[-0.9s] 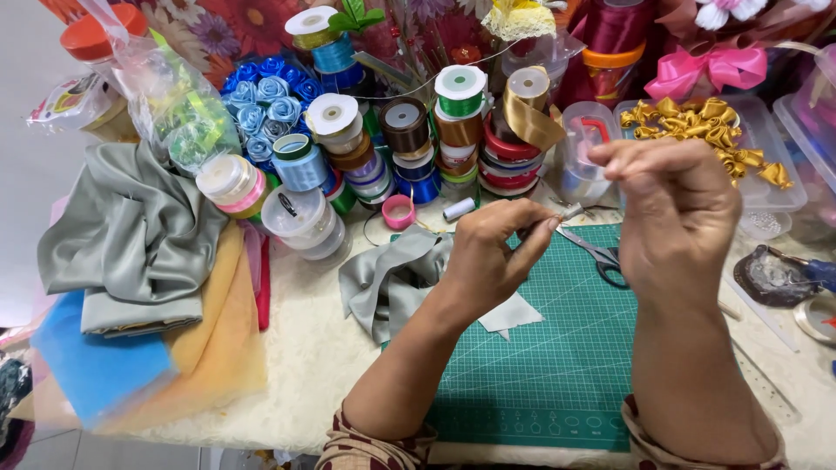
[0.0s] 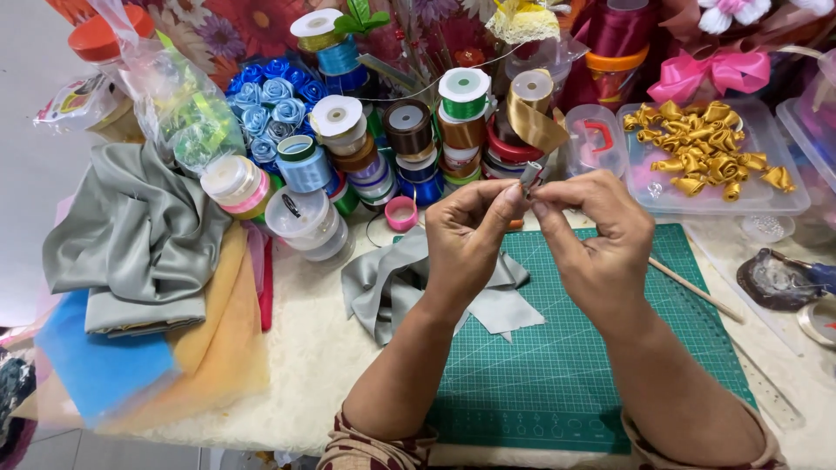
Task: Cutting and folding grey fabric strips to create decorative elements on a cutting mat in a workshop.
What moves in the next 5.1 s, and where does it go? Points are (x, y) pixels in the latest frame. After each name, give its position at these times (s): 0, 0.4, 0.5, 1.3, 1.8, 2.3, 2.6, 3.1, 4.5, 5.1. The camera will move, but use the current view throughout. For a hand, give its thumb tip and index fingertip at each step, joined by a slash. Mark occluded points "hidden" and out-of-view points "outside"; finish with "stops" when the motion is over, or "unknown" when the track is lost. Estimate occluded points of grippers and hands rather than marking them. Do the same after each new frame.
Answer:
small rolled grey fabric bud: (530, 175) (529, 176) (530, 176) (541, 180) (540, 190) (564, 209) (578, 221) (551, 194) (536, 183) hidden
sewing needle with thread: (530, 197) (531, 199) (531, 199) (535, 197) (528, 196) (548, 202) (562, 206) (587, 213) (531, 201) hidden
left hand: (516, 193)/(526, 186) (516, 193)/(525, 189) (517, 193)/(524, 189) (526, 195)/(532, 189) (530, 204)/(537, 205) (555, 225)/(559, 227) (564, 230)/(564, 234) (540, 205)/(544, 209) (528, 197)/(534, 191) (538, 220)/(544, 219)
right hand: (536, 198)/(537, 194) (536, 201)/(533, 191) (537, 200)/(533, 191) (538, 199)/(541, 197) (540, 221)/(554, 189) (557, 199)/(558, 201) (674, 171)/(674, 174) (607, 210)/(605, 216) (538, 202)/(539, 199) (540, 207)/(536, 200)

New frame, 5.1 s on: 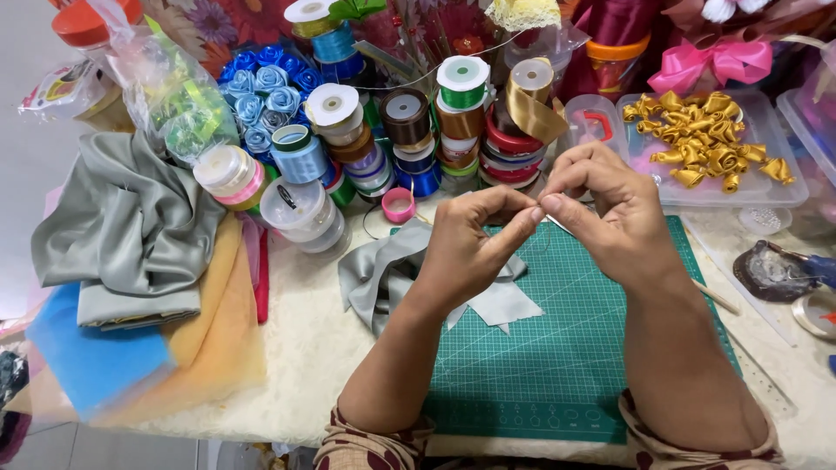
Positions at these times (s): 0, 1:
right hand: (542, 197)/(538, 190) (651, 213)/(657, 224)

